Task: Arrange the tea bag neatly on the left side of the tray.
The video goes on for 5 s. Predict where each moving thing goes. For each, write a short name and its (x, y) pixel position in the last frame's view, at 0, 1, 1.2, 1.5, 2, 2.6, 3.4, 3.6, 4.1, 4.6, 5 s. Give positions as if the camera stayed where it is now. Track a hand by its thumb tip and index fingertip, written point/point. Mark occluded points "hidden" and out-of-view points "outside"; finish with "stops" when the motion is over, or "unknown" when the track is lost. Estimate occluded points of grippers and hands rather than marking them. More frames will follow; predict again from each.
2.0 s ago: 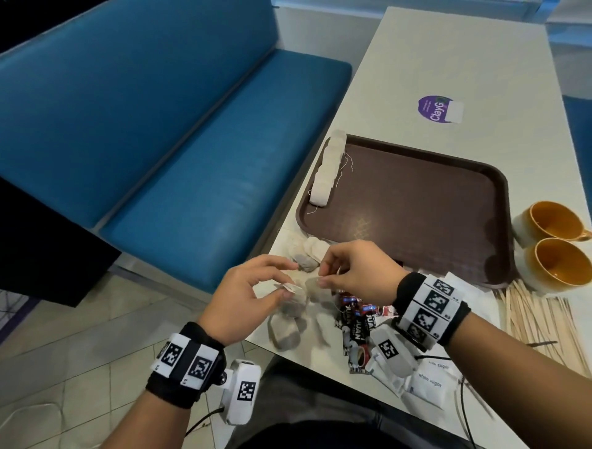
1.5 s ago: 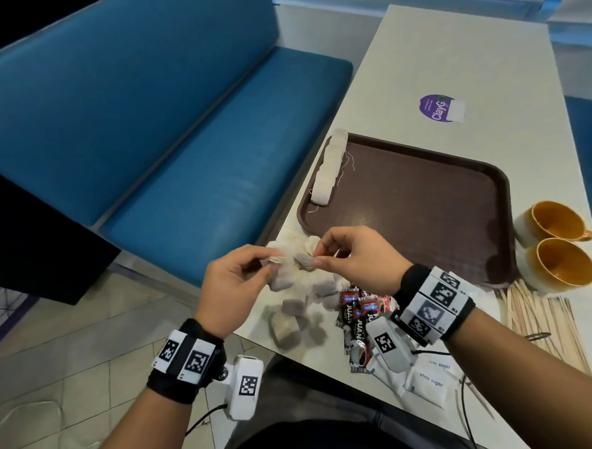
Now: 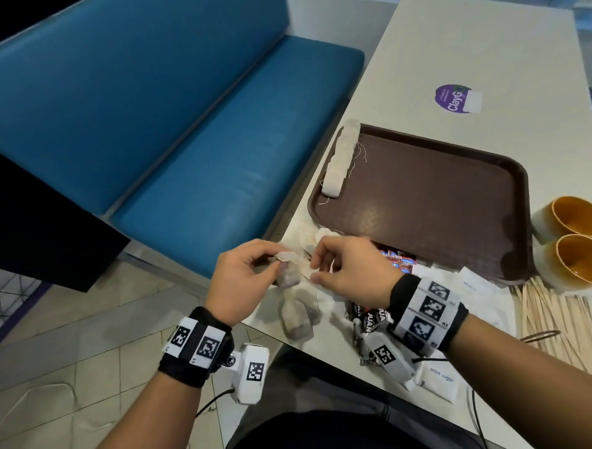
white tea bag: hidden hidden hidden hidden hidden hidden hidden hidden hidden (336, 286) (340, 249)
white tea bag: (289, 270) (306, 292) (311, 294) (288, 277) (273, 276) (272, 280) (308, 292) (296, 282) (283, 276) (285, 278) (288, 276)
left hand: (281, 263)/(289, 256) (304, 290)/(304, 286) (311, 285)/(315, 280) (281, 268)/(288, 263) (267, 269)/(273, 263) (268, 272)/(273, 268) (307, 283)/(313, 278) (292, 274)/(297, 268) (279, 268)/(281, 248) (283, 271)/(284, 251) (284, 269)/(289, 257)
right hand: (310, 277)/(315, 270) (332, 267)/(324, 254) (318, 271)/(318, 249) (321, 273)/(311, 266) (306, 318)/(304, 288) (308, 304)/(303, 296) (316, 279)/(319, 255) (326, 262)/(328, 243) (327, 276)/(344, 263) (333, 281)/(327, 269) (339, 238)/(341, 240)

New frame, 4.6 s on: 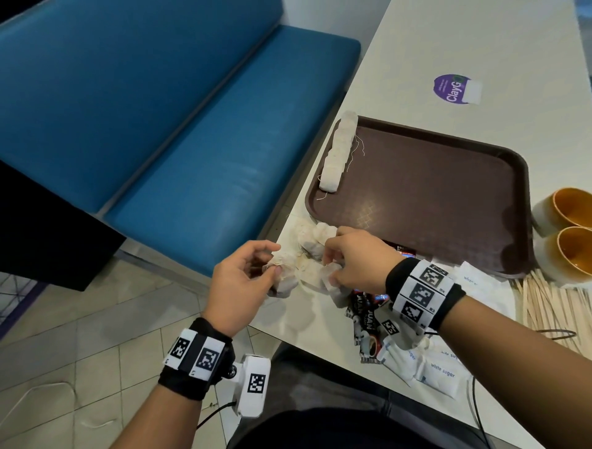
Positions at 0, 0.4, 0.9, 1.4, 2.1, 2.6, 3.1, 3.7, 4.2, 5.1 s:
white tea bag: (335, 282) (338, 246) (336, 190) (325, 197) (324, 190) stops
white tea bag: hidden hidden hidden hidden hidden hidden (325, 236) (341, 211) (326, 199) (324, 200)
white tea bag: (283, 276) (287, 274) (290, 266) (297, 253) (300, 236) (312, 241) (302, 238) (289, 239) (279, 236) (281, 238)
left hand: (281, 269)/(282, 249) (282, 267)/(287, 255) (283, 259)/(290, 248) (290, 247)/(297, 236) (292, 230)/(289, 228) (314, 233)/(309, 229) (310, 231)/(317, 230) (297, 242)/(303, 235) (286, 238)/(289, 230) (288, 241)/(291, 232)
right hand: (332, 278)/(326, 266) (337, 234)/(339, 237) (339, 168)/(342, 171) (328, 175)/(331, 176) (325, 180)/(325, 178) (322, 246)/(325, 225) (333, 240)/(329, 226) (350, 199)/(345, 202) (329, 187)/(329, 191) (330, 200)/(337, 182)

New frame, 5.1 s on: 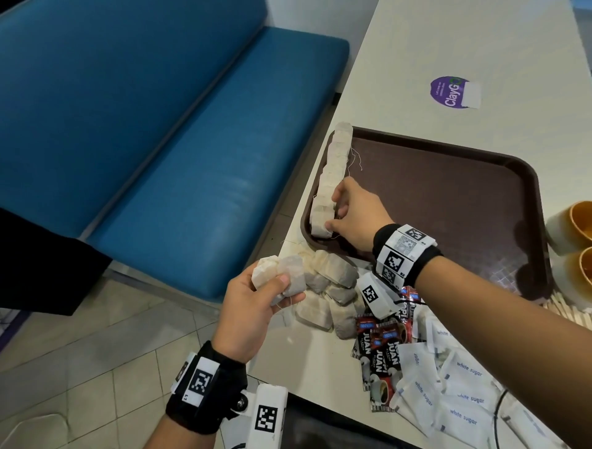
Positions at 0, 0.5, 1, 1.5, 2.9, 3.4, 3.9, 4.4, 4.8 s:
white tea bag: hidden hidden (325, 233) (380, 168) (357, 139) (363, 132) stops
white tea bag: hidden hidden hidden hidden hidden (340, 231) (366, 228) (383, 137) (359, 147)
white tea bag: (276, 274) (276, 271) (299, 238) (312, 238) (317, 223) (323, 235) (311, 233) (303, 236) (305, 234)
left hand: (284, 276)/(287, 266) (285, 274)/(288, 262) (319, 239)/(321, 229) (315, 228)/(324, 230) (323, 234)/(324, 218) (342, 246)/(341, 234) (315, 238)/(328, 232) (304, 239)/(314, 235) (307, 238)/(312, 229)
right hand: (328, 224)/(334, 203) (321, 227)/(323, 209) (337, 226)/(346, 194) (393, 160)/(386, 154) (365, 133)/(362, 132) (354, 225)/(369, 215) (370, 227)/(367, 219) (392, 141)/(387, 129) (371, 150)/(362, 141)

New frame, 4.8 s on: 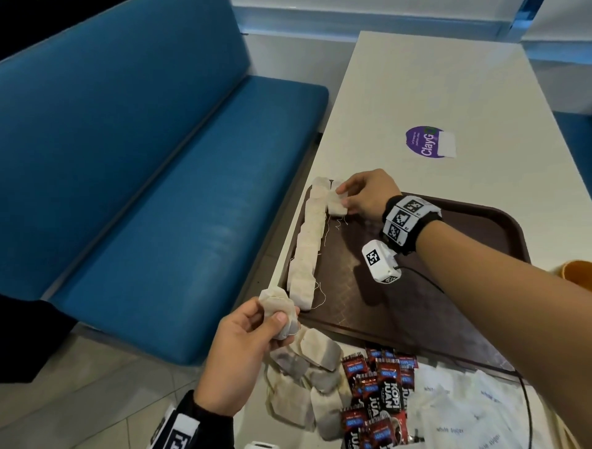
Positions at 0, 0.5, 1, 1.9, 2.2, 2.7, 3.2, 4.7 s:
white tea bag: hidden hidden hidden (328, 351) (342, 342) (352, 235) (338, 215) (337, 212)
white tea bag: (279, 311) (280, 310) (279, 312) (308, 357) (299, 341) (298, 310) (291, 308) (301, 334)
left hand: (282, 316)/(288, 303) (282, 314)/(287, 302) (285, 325)/(296, 311) (332, 381)/(325, 345) (305, 353)/(310, 338) (296, 322)/(302, 314) (292, 321)/(296, 308) (318, 348)/(316, 332)
right hand: (349, 206)/(340, 198) (345, 206)/(345, 193) (333, 236)/(333, 235) (337, 353)/(344, 347) (349, 340)/(344, 325) (357, 237)/(355, 228) (344, 221)/(342, 212) (338, 334)/(333, 323)

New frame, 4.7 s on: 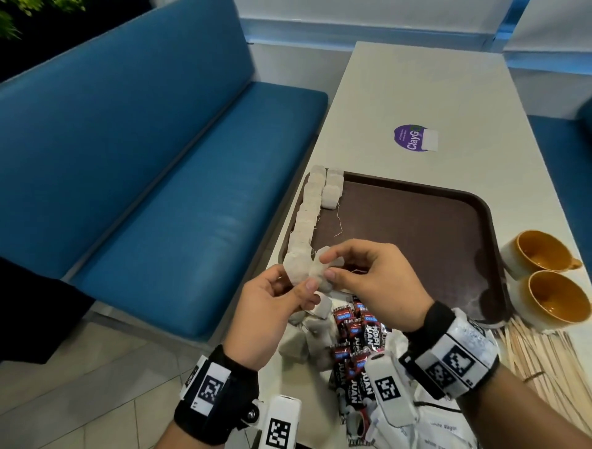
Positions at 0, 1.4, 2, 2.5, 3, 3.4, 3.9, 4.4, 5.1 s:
white tea bag: (324, 266) (328, 208) (330, 203) stops
white tea bag: (298, 268) (290, 271) (299, 260) (326, 261) (342, 218) (327, 217) stops
white tea bag: hidden (315, 305) (315, 305) (315, 305) (315, 305) (315, 305) (315, 305) (296, 309) (303, 323)
white tea bag: hidden hidden hidden hidden hidden hidden (283, 322) (279, 311) (282, 309)
left hand: (311, 282)/(310, 275) (286, 284)/(291, 278) (293, 276)/(289, 271) (306, 295)/(303, 287) (307, 333)/(313, 302) (307, 335)/(312, 305) (289, 321)/(300, 311) (281, 310)/(276, 293) (285, 306)/(286, 310)
right hand: (327, 273)/(323, 263) (331, 207)/(335, 199) (311, 249)/(318, 246) (335, 266)/(331, 262) (348, 219)/(345, 214) (334, 220)/(333, 212) (309, 271)/(307, 267) (303, 319)/(289, 290) (304, 324)/(310, 315)

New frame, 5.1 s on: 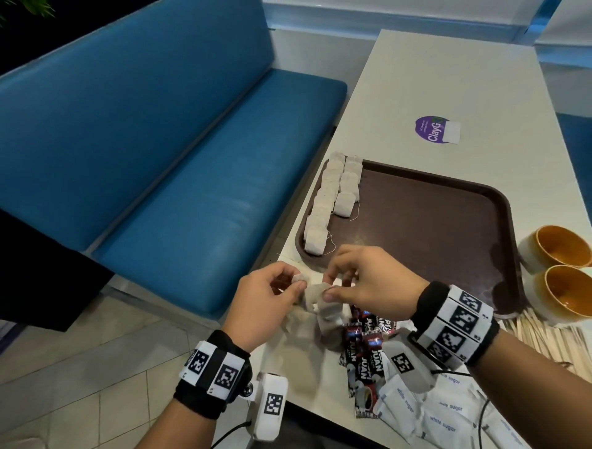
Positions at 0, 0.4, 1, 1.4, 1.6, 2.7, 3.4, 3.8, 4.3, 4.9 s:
white tea bag: (320, 297) (322, 302) (348, 272) (353, 284) (350, 290) (335, 282) (359, 233) (344, 209) (338, 216) (338, 216)
white tea bag: (299, 285) (309, 282) (297, 283) (301, 291) (302, 289) (323, 272) (302, 269) (300, 263) (298, 263) (295, 266)
left hand: (302, 283)/(303, 286) (308, 279)/(310, 279) (291, 273)/(290, 258) (299, 280)/(300, 275) (300, 283)/(299, 271) (331, 289)/(342, 272) (307, 273)/(313, 268) (303, 268)/(308, 260) (301, 269)/(306, 262) (299, 272)/(303, 265)
right hand: (321, 299)/(327, 291) (324, 304)/(335, 296) (352, 272)/(348, 260) (355, 279)/(357, 279) (353, 285)/(351, 286) (338, 283)/(339, 273) (358, 228)/(363, 224) (344, 203)/(346, 204) (357, 208)/(358, 201) (360, 197)/(357, 190)

